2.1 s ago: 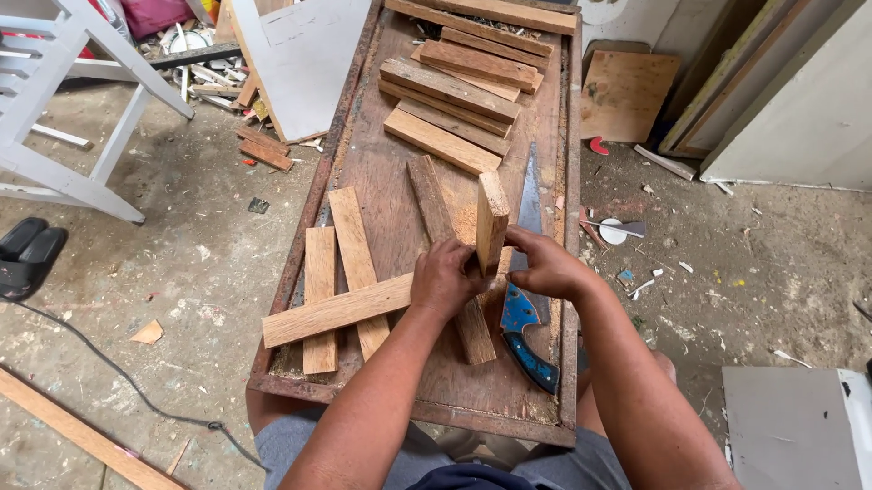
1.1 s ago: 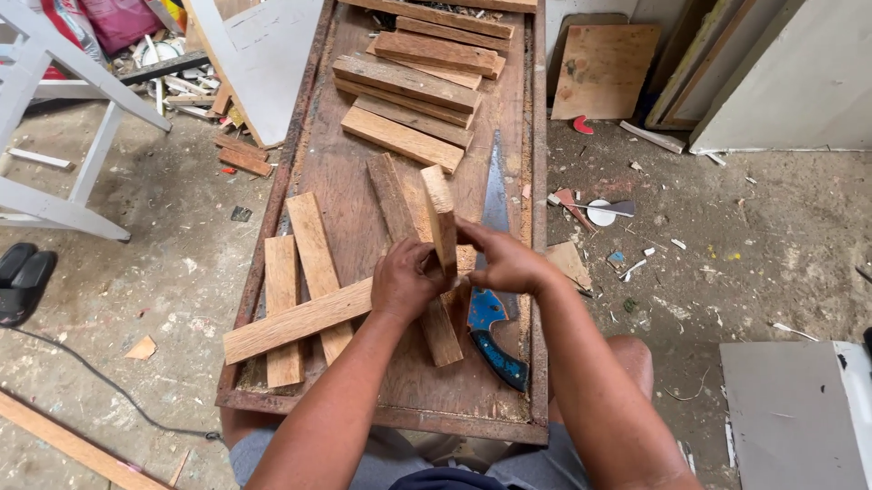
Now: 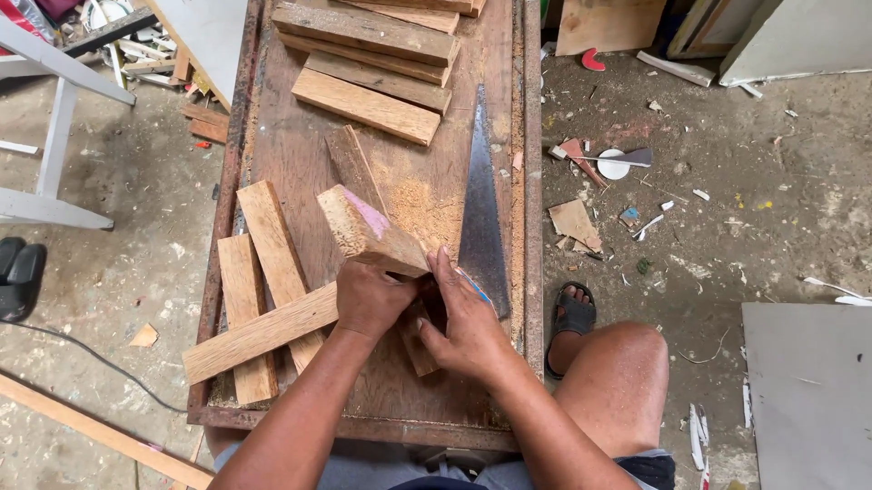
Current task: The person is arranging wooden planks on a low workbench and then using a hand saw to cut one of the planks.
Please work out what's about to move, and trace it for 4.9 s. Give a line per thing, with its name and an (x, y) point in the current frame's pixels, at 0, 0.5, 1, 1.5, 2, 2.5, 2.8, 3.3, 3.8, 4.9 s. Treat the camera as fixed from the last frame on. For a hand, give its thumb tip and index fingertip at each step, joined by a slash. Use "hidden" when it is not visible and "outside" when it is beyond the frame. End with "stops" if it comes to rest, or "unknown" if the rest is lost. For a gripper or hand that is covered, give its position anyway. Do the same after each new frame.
right hand: (426, 329)/(444, 248) (425, 328)/(452, 248) (423, 328)/(451, 247) (422, 327)/(452, 246) (420, 328)/(452, 249) (413, 292)/(444, 237) (418, 282)/(427, 246) (424, 309)/(454, 240) (424, 316)/(456, 243) (421, 320)/(457, 243)

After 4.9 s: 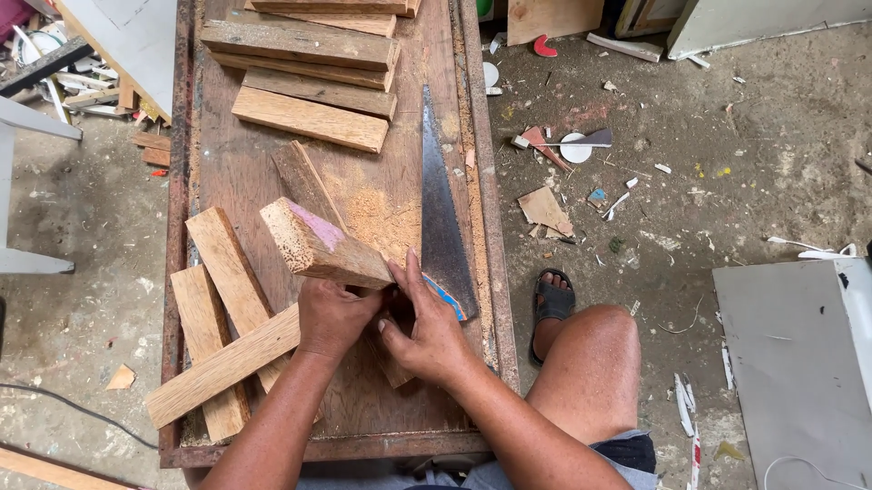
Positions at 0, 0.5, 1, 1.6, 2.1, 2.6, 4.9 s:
hand saw with blue handle: (443, 249) (443, 249) (443, 249) (443, 249) (443, 249) (443, 249) (582, 383)
short wooden plank with pink paint mark: (328, 248) (330, 249) (321, 250) (324, 248) (329, 246) (331, 244) (401, 207)
left hand: (384, 283)/(367, 282) (388, 283)/(368, 288) (383, 288)/(361, 298) (388, 291)/(369, 288) (385, 285)/(359, 301) (391, 279)/(369, 281) (395, 287)/(386, 261)
right hand: (385, 331)/(411, 250) (384, 327)/(405, 241) (395, 332)/(420, 248) (395, 324)/(412, 237) (391, 329)/(411, 243) (395, 329)/(414, 237) outside/(674, 459)

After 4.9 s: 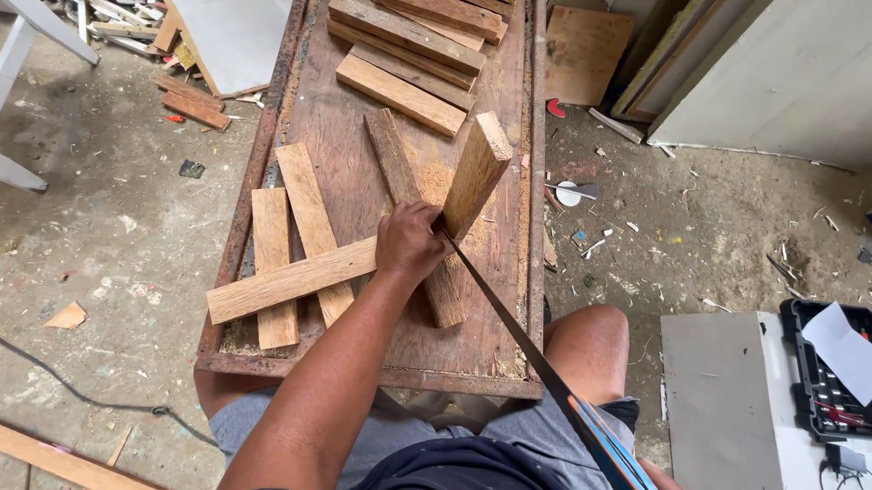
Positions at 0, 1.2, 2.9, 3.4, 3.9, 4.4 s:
hand saw with blue handle: (552, 381) (539, 353) (672, 330) (499, 249) stops
short wooden plank with pink paint mark: (474, 177) (481, 170) (484, 175) (478, 175) (533, 148) (486, 165)
left hand: (447, 244)/(444, 220) (453, 244)/(447, 230) (452, 245)/(446, 218) (453, 242)/(441, 209) (451, 243)/(440, 209) (436, 228)/(426, 210)
right hand: (630, 478)/(623, 448) (626, 475)/(599, 421) (600, 408)/(622, 344) (483, 297)/(492, 263) (495, 195)/(505, 189) (488, 184)/(492, 190)

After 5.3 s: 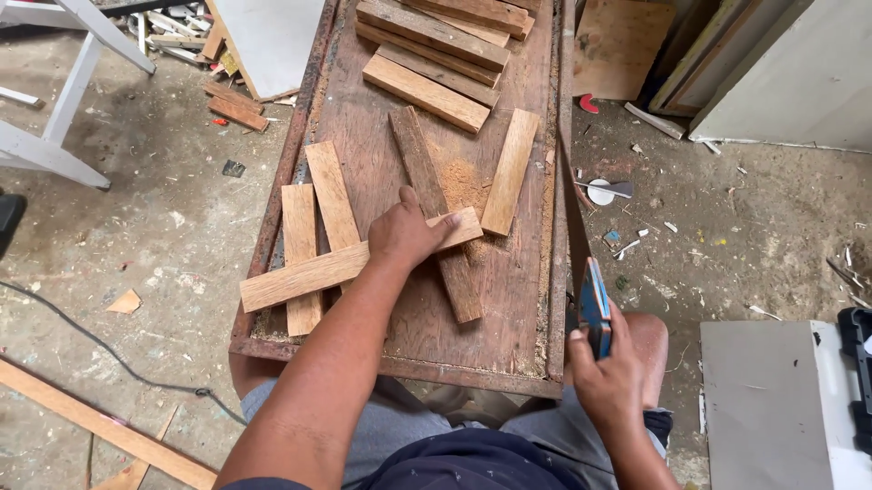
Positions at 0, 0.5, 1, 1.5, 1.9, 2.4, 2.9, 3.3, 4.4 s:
hand saw with blue handle: (580, 259) (502, 283) (504, 270) (490, 261) (486, 259) (487, 264) (472, 234) (474, 239) (494, 282)
left hand: (455, 213)/(398, 188) (443, 194)/(385, 160) (446, 208)/(392, 205) (448, 205)/(397, 187) (449, 208)/(400, 198) (450, 208)/(402, 205) (449, 210)/(396, 198) stops
right hand: (576, 342)/(601, 298) (530, 379)/(545, 338) (531, 367)/(546, 322) (520, 358)/(532, 314) (518, 357)/(527, 313) (521, 370)/(529, 321) (507, 328)/(514, 282) (512, 335)/(517, 288) (534, 389)/(539, 340)

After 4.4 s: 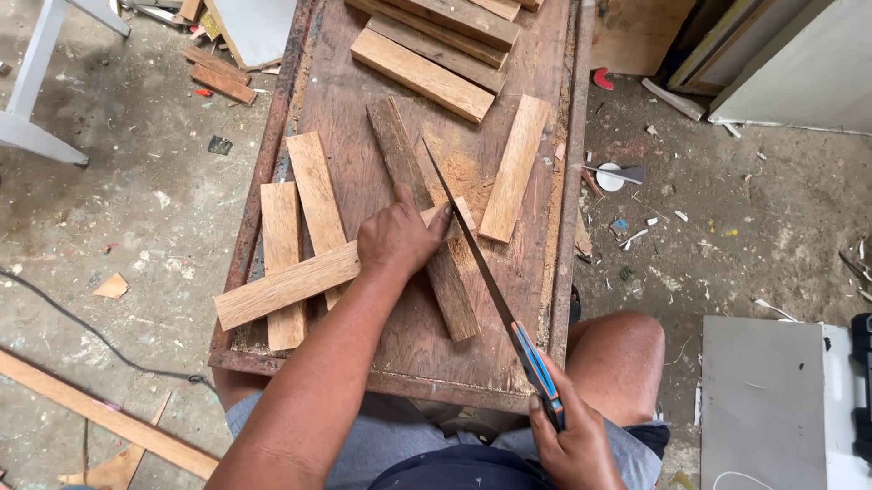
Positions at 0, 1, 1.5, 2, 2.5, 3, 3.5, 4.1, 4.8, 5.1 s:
hand saw with blue handle: (496, 297) (475, 254) (493, 294) (495, 299) (497, 300) (488, 282) (477, 264) (481, 269) (499, 306) (455, 210)
left hand: (447, 211)/(393, 191) (449, 214)/(394, 179) (450, 214)/(416, 185) (448, 213)/(414, 184) (449, 219)/(401, 184) stops
right hand: (535, 411)/(543, 359) (512, 359)/(518, 305) (531, 403)/(537, 348) (535, 404)/(539, 349) (539, 415)/(545, 360) (526, 391)/(530, 337) (514, 378)/(518, 321) (517, 379)/(523, 325) (534, 408)/(539, 352) (492, 311)/(497, 264)

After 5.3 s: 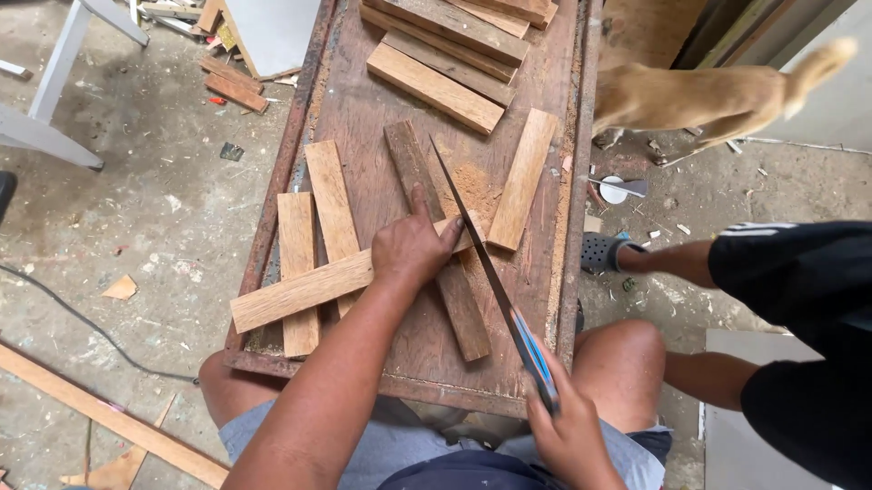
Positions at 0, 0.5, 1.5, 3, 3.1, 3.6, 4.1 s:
hand saw with blue handle: (496, 286) (474, 236) (482, 243) (508, 311) (508, 313) (510, 322) (470, 220)
right hand: (533, 399)/(538, 344) (514, 344)/(513, 287) (517, 339)/(517, 290) (542, 417)/(547, 367) (542, 422)/(547, 368) (541, 424)/(545, 374) (496, 313)/(504, 264)

